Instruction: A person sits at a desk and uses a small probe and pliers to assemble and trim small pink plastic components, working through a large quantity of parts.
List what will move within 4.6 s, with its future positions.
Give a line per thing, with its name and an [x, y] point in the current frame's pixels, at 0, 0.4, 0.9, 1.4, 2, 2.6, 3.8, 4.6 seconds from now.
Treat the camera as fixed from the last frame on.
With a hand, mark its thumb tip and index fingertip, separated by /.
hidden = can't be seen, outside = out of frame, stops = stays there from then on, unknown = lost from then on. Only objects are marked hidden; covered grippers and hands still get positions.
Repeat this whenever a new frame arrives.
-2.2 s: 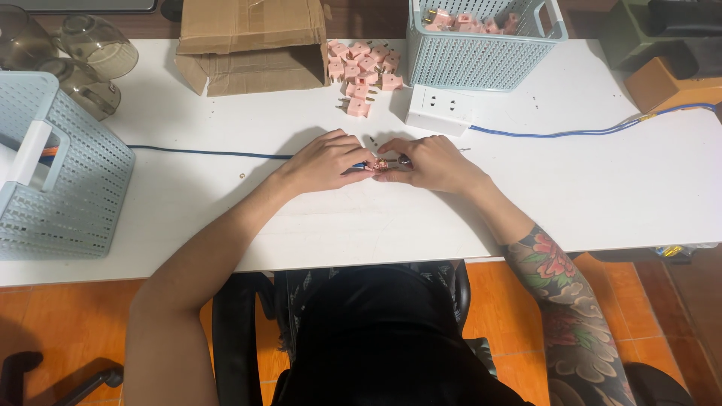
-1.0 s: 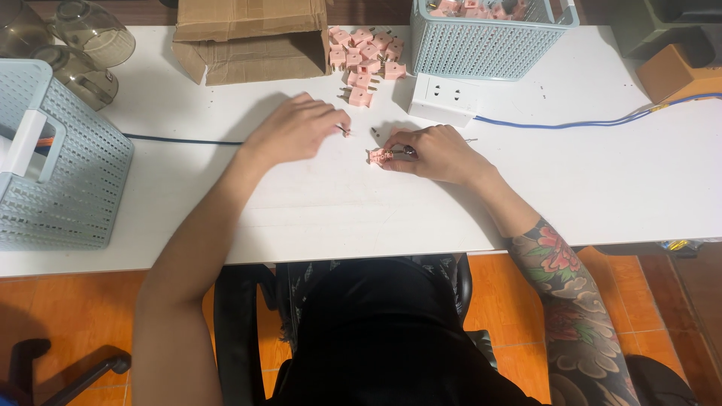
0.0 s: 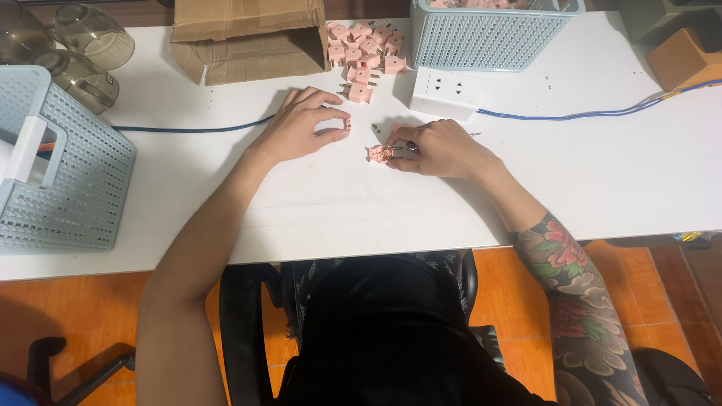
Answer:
small pink cord clamp: [347, 124] [351, 127] [378, 147] [377, 149] hidden hidden hidden hidden
small clear-handled screwdriver: [412, 147] [411, 146] [409, 145] [409, 145] [413, 134] [419, 93] [414, 107] [414, 125]
left hand: [345, 135]/[345, 121] [350, 137]/[350, 125] [377, 158]/[378, 144] [381, 161]/[381, 146] [379, 161]/[380, 144] [384, 157]/[377, 151] [383, 160]/[379, 152] [375, 165]/[375, 133]
right hand: [392, 163]/[392, 147] [391, 163]/[392, 147] [391, 161]/[393, 145] [390, 160]/[392, 145] [396, 147]/[389, 131] [414, 104]/[411, 88] [413, 105]/[410, 86] [396, 137]/[404, 121]

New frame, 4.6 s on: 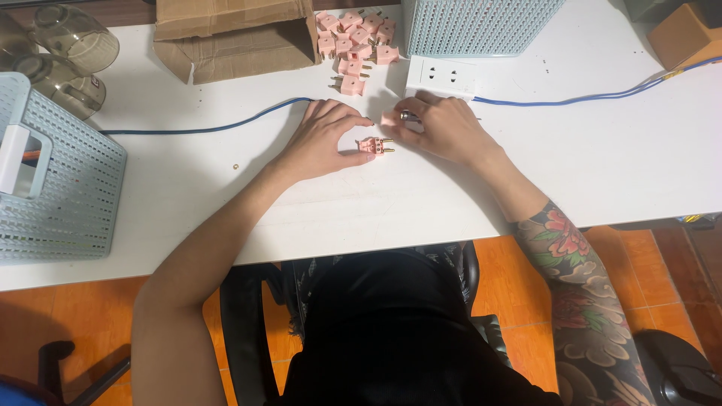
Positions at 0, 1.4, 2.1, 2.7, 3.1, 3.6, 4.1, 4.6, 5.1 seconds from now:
pink plug body: [371, 145] [370, 148] [336, 93] [333, 95] [343, 101] [351, 110] [356, 115] [364, 126] [368, 122]
pink plug cover: [390, 118] [372, 144] hidden hidden hidden hidden hidden hidden hidden
small clear-handled screwdriver: [408, 116] [393, 140] [400, 116] [393, 117] [393, 117] [392, 119] [392, 117] [389, 119] [395, 116]
left hand: [370, 159]/[369, 126] [360, 161]/[357, 138] [331, 92]/[335, 78] [326, 98]/[332, 82] [336, 106]/[341, 90] [344, 115]/[349, 99] [351, 120]/[356, 101] [365, 131]/[372, 109] [366, 130]/[372, 108]
right hand: [390, 129]/[398, 113] [376, 159]/[378, 135] [386, 114]/[380, 105] [373, 121]/[382, 116] [379, 121]/[385, 116] [384, 127]/[390, 120] [384, 121]/[386, 117] [371, 125]/[378, 113] [368, 124]/[372, 105]

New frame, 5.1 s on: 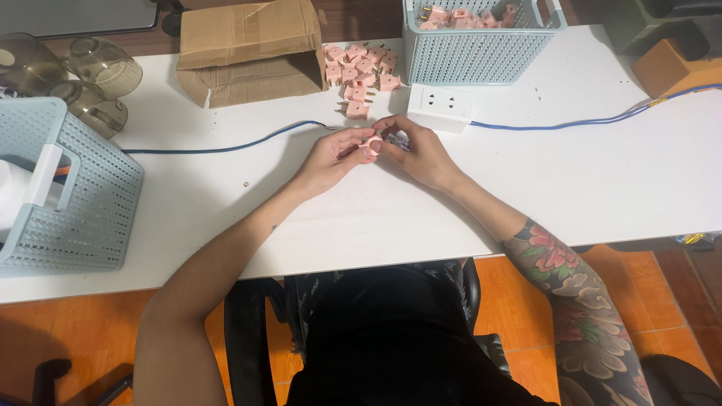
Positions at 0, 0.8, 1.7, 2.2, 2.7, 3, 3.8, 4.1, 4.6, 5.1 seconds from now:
pink plug body: [371, 144] [376, 145] [374, 148] [374, 138] [373, 127] [355, 103] [351, 105] [353, 107] [360, 115] [367, 121]
small clear-handled screwdriver: [397, 139] [403, 138] [402, 142] [411, 130] [402, 114] [411, 113] [388, 138] [385, 135] [389, 128] [389, 130]
left hand: [369, 151]/[375, 131] [449, 324]/[456, 312] [411, 391]/[451, 399] [412, 175]/[415, 145] [372, 140]/[374, 121] [350, 115]/[352, 100] [348, 116]/[344, 104] [350, 117]/[347, 106] [363, 127]/[360, 118] [371, 132]/[371, 123]
right hand: [372, 146]/[375, 129] [382, 141]/[381, 133] [380, 145]/[378, 136] [388, 134]/[382, 125] [368, 119]/[367, 114] [387, 111]/[387, 107] [375, 141]/[380, 136] [377, 140]/[379, 135] [380, 131]/[382, 128] [381, 131]/[385, 130]

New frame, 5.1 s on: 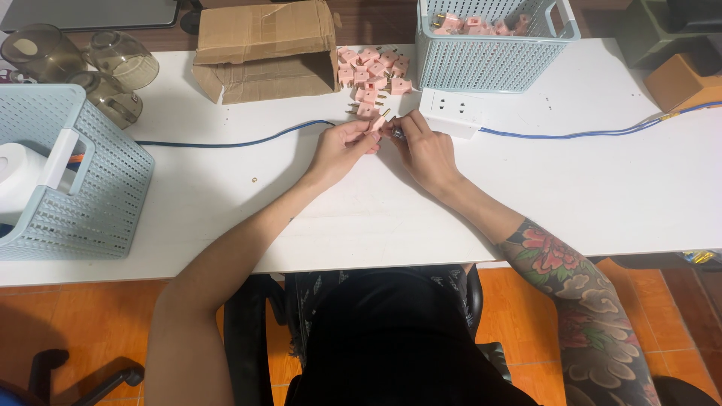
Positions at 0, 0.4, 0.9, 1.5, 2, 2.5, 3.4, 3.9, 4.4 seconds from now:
pink plug body: [377, 124] [378, 128] [379, 131] [376, 122] [375, 120] [368, 112] [353, 98] stops
small clear-handled screwdriver: [398, 133] [396, 135] [403, 131] [418, 117] [420, 118] [415, 110] [394, 112] [395, 116] [390, 118]
left hand: [381, 135]/[381, 126] [385, 140]/[384, 128] [385, 142]/[387, 129] [375, 130]/[377, 125] [374, 130]/[375, 125] [365, 121]/[367, 118] [352, 109]/[352, 101] [354, 110]/[351, 99] [349, 112]/[343, 94]
right hand: [391, 134]/[394, 133] [392, 137]/[396, 133] [385, 137]/[395, 125] [403, 116]/[406, 118] [403, 119]/[402, 107] [413, 110]/[416, 101] [406, 120]/[405, 109] [403, 122]/[404, 114] [404, 124]/[398, 117]

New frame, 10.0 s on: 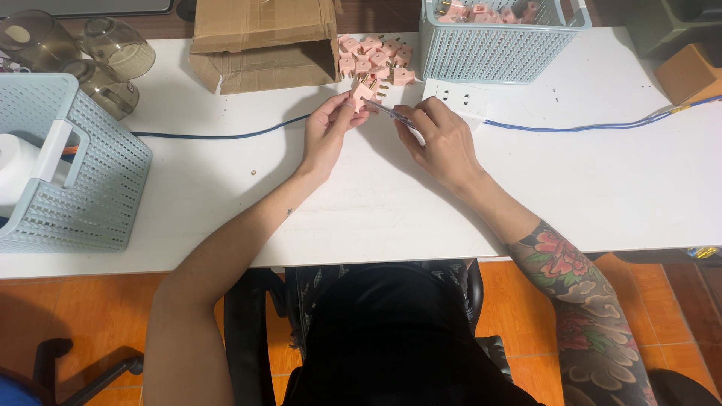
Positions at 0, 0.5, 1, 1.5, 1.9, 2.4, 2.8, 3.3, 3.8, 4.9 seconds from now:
left hand: [352, 101]/[357, 92] [352, 101]/[357, 92] [355, 105]/[355, 94] [362, 107]/[361, 96] [365, 108]/[362, 97] [365, 108]/[362, 97] [366, 109]/[363, 97] [366, 108]/[362, 99] [368, 110]/[364, 100] [361, 110]/[358, 101]
right hand: [404, 120]/[400, 112] [405, 121]/[399, 113] [406, 119]/[402, 113] [399, 118]/[405, 116] [396, 123]/[406, 117] [398, 116]/[401, 115] [398, 115]/[399, 116] [403, 112]/[401, 115] [398, 112]/[399, 115] [396, 121]/[393, 136]

